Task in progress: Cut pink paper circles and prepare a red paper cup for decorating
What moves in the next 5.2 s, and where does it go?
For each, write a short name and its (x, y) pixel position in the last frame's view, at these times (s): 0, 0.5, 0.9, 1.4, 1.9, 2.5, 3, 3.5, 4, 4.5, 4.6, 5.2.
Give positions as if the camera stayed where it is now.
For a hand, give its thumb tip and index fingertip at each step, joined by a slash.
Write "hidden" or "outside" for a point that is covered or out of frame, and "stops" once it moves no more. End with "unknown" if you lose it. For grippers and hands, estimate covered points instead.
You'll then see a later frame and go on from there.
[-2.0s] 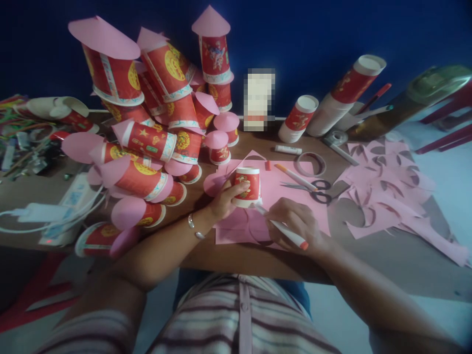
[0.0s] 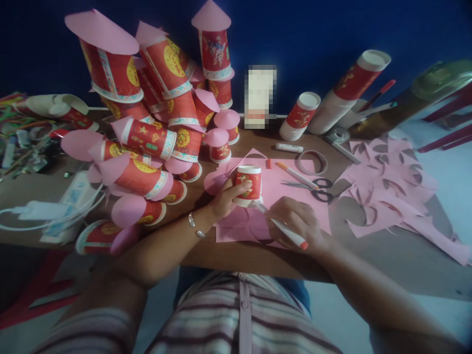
white marker with red end: (284, 228) (289, 236) (288, 235) (288, 233) (287, 232) (287, 227) (287, 234) (283, 230) (287, 236) stops

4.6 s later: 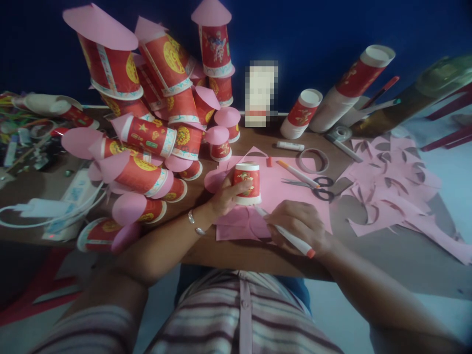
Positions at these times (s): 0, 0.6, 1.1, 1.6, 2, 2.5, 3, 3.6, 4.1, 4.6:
red paper cup: (247, 184) (248, 183) (249, 185) (250, 186) (257, 195) (255, 201) stops
white marker with red end: (289, 235) (287, 235) (284, 234) (296, 234) (304, 189) (281, 164) (279, 165) (296, 185) (278, 179) (280, 172)
red marker cap: (269, 161) (269, 161) (269, 161) (269, 161) (269, 161) (269, 161) (251, 165) (238, 180) (246, 183) (257, 179)
left hand: (252, 182)/(252, 172) (251, 177)/(253, 172) (251, 177)/(254, 174) (254, 185)/(255, 172) (266, 209)/(267, 181) (247, 176)/(258, 174) (253, 175)/(252, 169) (254, 179)/(249, 175) (255, 182)/(252, 180) (255, 182)/(255, 178)
right hand: (271, 224)/(265, 224) (269, 224)/(266, 224) (267, 223)/(264, 225) (274, 219)/(270, 217) (289, 180)/(284, 176) (273, 169)/(272, 162) (256, 166)/(262, 161) (274, 175)/(268, 178) (263, 174)/(265, 180) (264, 173)/(264, 175)

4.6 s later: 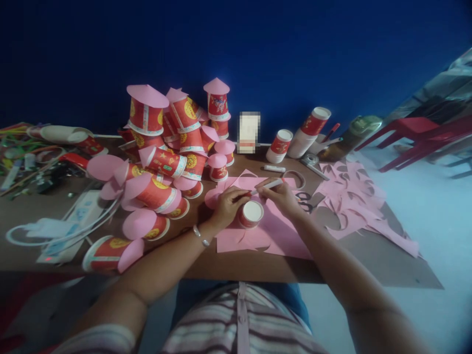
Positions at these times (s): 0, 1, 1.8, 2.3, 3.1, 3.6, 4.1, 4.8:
red paper cup: (251, 214) (251, 211) (250, 214) (250, 214) (256, 200) (242, 191) (241, 189) (241, 193)
white marker with red end: (268, 186) (306, 175) (302, 175) stops
red marker cap: (253, 192) (295, 166) stops
white marker with orange end: (284, 190) (284, 190) (264, 193) (274, 189) (265, 177) (274, 182) (278, 203) (278, 225)
orange marker cap: (270, 182) (270, 182) (247, 188) (236, 189) (253, 183) (246, 173) stops
left hand: (250, 197)/(250, 194) (260, 224)/(254, 199) (243, 189)/(248, 185) (244, 190)/(243, 194) (250, 195)/(254, 183) (244, 192)/(249, 186) (238, 186)/(246, 186) (245, 192)/(246, 187)
right hand: (257, 188)/(257, 190) (302, 173)/(300, 171) (260, 191)/(257, 190) (273, 189)/(271, 188) (251, 206)/(255, 183) (263, 195)/(268, 178) (275, 208)/(265, 204) (258, 219)/(260, 221)

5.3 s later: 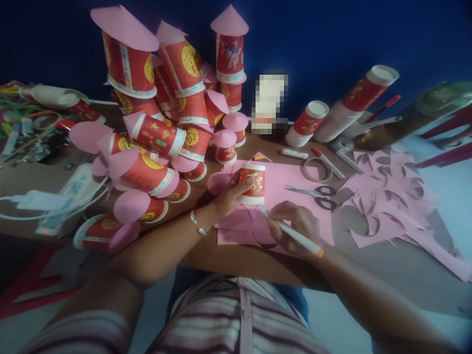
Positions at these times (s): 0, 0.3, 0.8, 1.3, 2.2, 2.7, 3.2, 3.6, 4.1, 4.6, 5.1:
white marker with orange end: (295, 233) (293, 235) (291, 234) (288, 232) (292, 236) (288, 235) (292, 234) (288, 240) (285, 237) (289, 243) (286, 239)

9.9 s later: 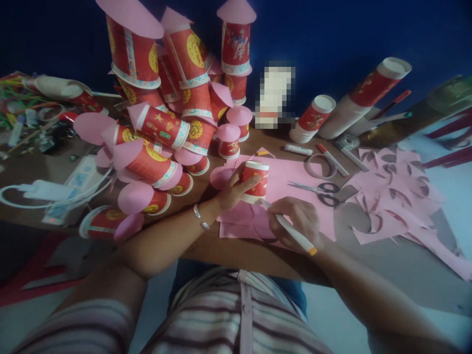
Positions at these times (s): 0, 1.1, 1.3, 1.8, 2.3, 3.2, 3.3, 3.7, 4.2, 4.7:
right hand: (271, 212)/(270, 215) (270, 213)/(270, 219) (268, 216)/(267, 223) (267, 214)/(267, 220) (266, 214)/(265, 220) (267, 213)/(266, 219) (266, 213)/(265, 220) (267, 218)/(265, 225) (270, 214)/(268, 220) (268, 214)/(267, 220)

